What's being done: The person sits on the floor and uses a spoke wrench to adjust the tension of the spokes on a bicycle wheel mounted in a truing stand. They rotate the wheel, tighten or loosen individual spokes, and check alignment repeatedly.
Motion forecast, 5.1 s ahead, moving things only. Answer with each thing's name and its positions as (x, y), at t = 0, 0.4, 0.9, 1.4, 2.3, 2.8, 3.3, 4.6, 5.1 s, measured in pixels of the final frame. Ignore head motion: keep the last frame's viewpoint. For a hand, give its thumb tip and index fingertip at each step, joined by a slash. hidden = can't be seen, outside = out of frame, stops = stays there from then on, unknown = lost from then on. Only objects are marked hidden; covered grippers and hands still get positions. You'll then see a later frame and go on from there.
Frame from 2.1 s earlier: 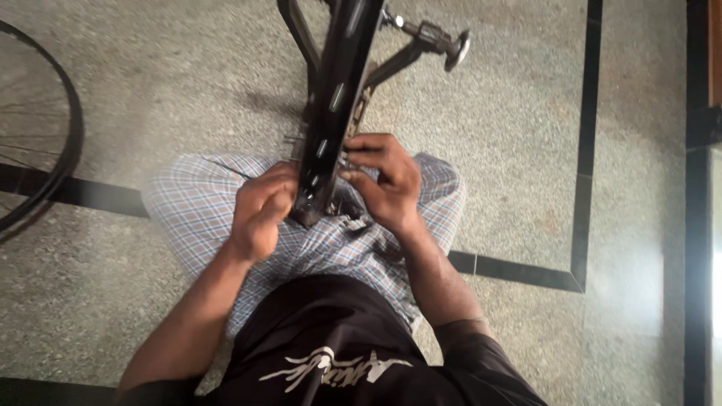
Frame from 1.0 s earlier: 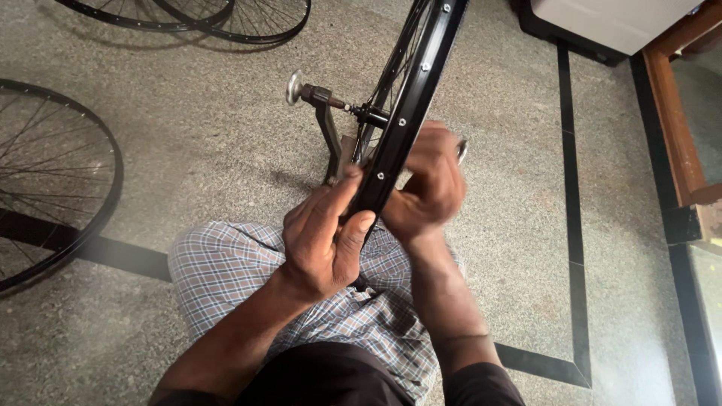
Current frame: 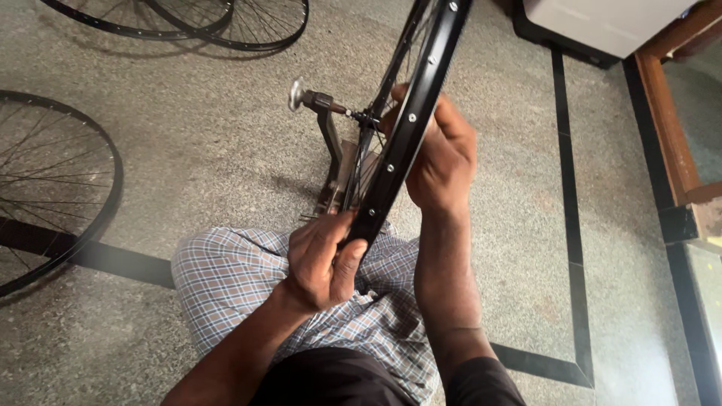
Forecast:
small metal spoke wrench: (395, 106) (416, 101) (439, 95) (385, 197) (390, 232) (391, 241) hidden (393, 221) (390, 221)
left hand: (361, 241)/(356, 213) (366, 245)/(362, 219) (356, 209)/(359, 168) (359, 224)/(356, 195) (362, 196)/(369, 165) (385, 170)/(384, 121) unknown
right hand: (426, 115)/(401, 96) (388, 124)/(420, 131) (426, 115)/(426, 109) (386, 195)/(378, 180) (398, 151)/(411, 166) (390, 232)/(393, 232) (353, 236)/(355, 220) (408, 222)/(399, 215) (396, 218)/(393, 216)

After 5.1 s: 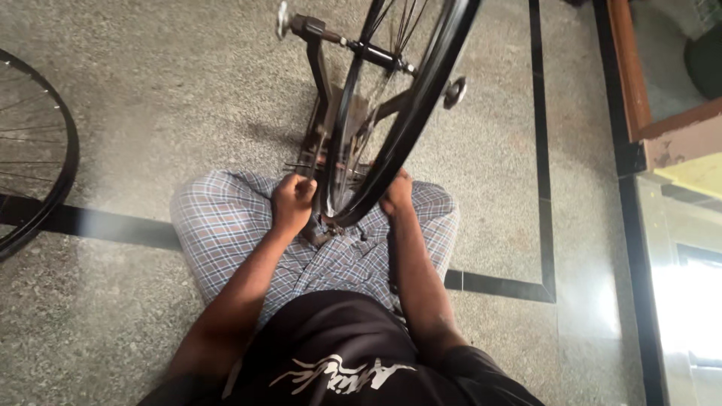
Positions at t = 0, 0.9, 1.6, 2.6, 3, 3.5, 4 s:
small metal spoke wrench: (377, 169) (371, 170) (408, 141) (440, 79) (457, 46) hidden hidden
left hand: (317, 182)/(309, 185) (302, 189)/(302, 184) (311, 184)/(309, 180) (364, 216)/(343, 150) (385, 208)/(364, 155) (296, 32)/(287, 13) (288, 5)/(273, 14)
right hand: (384, 165)/(380, 163) (368, 168)/(363, 161) (409, 143)/(410, 137) (434, 60)/(426, 69) (444, 60)/(439, 54) (428, 81)/(439, 69) (423, 74)/(427, 70)

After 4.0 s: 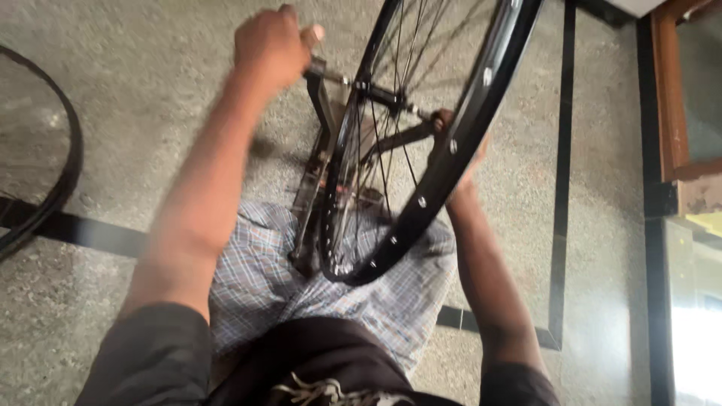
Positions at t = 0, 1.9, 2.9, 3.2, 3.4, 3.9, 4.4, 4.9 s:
black bicycle wheel with black hub: (412, 104) (442, 74) (526, 106) (502, 138) (487, 130) (480, 122) stops
left hand: (309, 32)/(293, 39) (385, 173)/(370, 138) (378, 190)/(370, 170) (384, 190)/(374, 165) (373, 184)/(363, 159) (224, 176)/(203, 160) (69, 254)/(71, 253) (1, 253)/(17, 244)
right hand: (438, 117)/(443, 113) (592, 5)/(574, 20) (614, 160)/(611, 153) (494, 202)/(492, 203) (460, 194)/(456, 193) (251, 186)/(252, 167) (122, 240)/(119, 223) (105, 234)/(103, 220)

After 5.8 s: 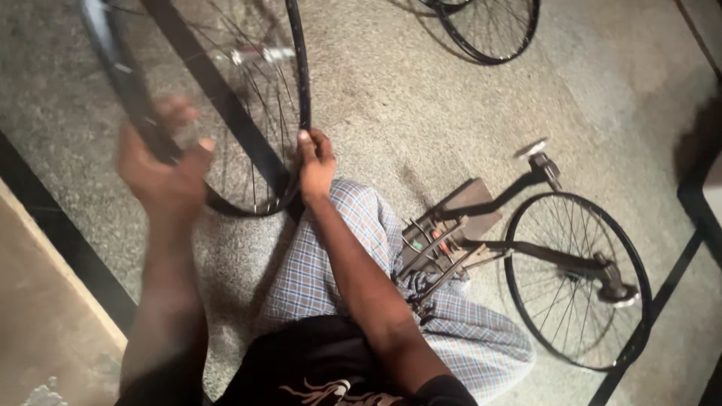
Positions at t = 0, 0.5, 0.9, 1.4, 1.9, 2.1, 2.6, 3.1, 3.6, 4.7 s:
black bicycle wheel with silver hub: (220, 62) (357, 122) (451, 152) outside (606, 275) (576, 229) (570, 206) (540, 188) (558, 194) (579, 198)
metal truing stand with two knobs: (453, 229) (453, 229) (453, 229) (453, 229) (453, 229) (453, 229) (453, 229) (453, 229) (456, 195) (475, 196)
left hand: (202, 141)/(168, 113) (372, 262)/(378, 230) (431, 339)/(436, 322) (508, 384)/(531, 323) (482, 311)/(499, 273) (502, 228)/(510, 211) (536, 155)/(545, 159) (538, 156)/(547, 149) (507, 88)/(484, 110) (503, 85)/(483, 114)
right hand: (300, 136)/(303, 131) (327, 147)/(331, 134) (433, 176)/(410, 161) (678, 400)/(688, 344) (589, 277)/(583, 262) (549, 230)/(544, 222) (545, 214)/(530, 192) (528, 206)/(523, 199) (539, 213)/(527, 201) (539, 197)/(517, 184)

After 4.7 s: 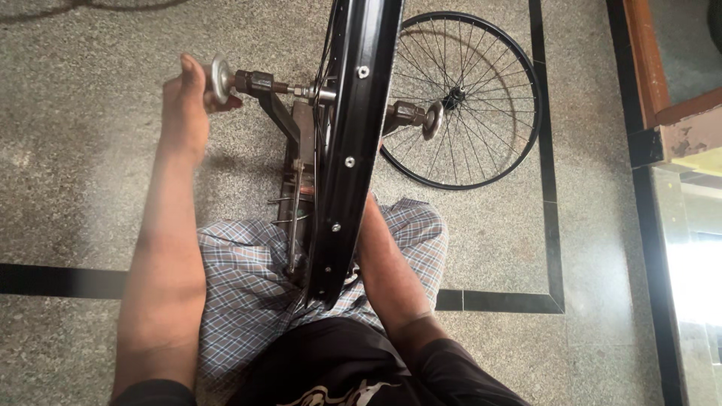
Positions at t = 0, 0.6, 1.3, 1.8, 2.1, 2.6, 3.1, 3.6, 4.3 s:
black bicycle wheel with silver hub: (350, 101) (357, 103) (356, 101) (356, 100) (353, 101) (361, 119) stops
metal truing stand with two knobs: (310, 152) (311, 152) (311, 153) (311, 153) (311, 156) (310, 160) (317, 162) (305, 171) (315, 172)
left hand: (180, 70)/(223, 95) (189, 67)/(227, 89) outside/(197, 9) (195, 10)/(191, 32) (233, 49)/(234, 62) (252, 42)/(236, 69) (249, 60)/(252, 59) (232, 56)/(236, 51) (244, 58)/(248, 60)
right hand: (337, 120)/(315, 123) (335, 116)/(331, 124) (327, 109)/(311, 107) (327, 110)/(308, 108) (326, 109)/(307, 107) (418, 119)/(421, 111) (421, 95)/(417, 92) (405, 97)/(398, 108) (419, 107)/(409, 117)

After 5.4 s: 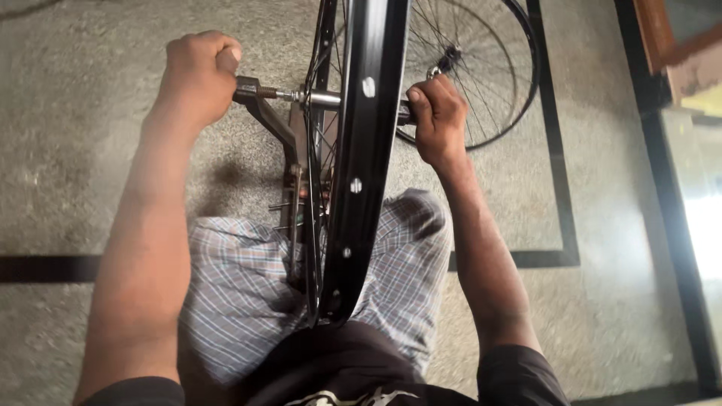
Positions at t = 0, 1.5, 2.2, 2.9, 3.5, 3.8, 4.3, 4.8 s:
small metal spoke wrench: (434, 73) (445, 85) (440, 89) hidden hidden hidden hidden (397, 214)
metal truing stand with two knobs: (310, 164) (315, 164) (316, 174) (334, 161) stops
left hand: (236, 50)/(240, 50) (227, 51)/(236, 41) (247, 62)/(243, 65) (243, 200)/(226, 188) (322, 344)/(313, 320) (308, 330)/(300, 301) (308, 296)/(300, 263) (288, 163)/(285, 115)
right hand: (415, 88)/(412, 96) (418, 100)/(418, 110) (422, 108)/(417, 117) (502, 155)/(493, 153) (476, 208)/(477, 203) (458, 208)/(462, 202) (455, 202)/(465, 194) (376, 223)/(382, 211)

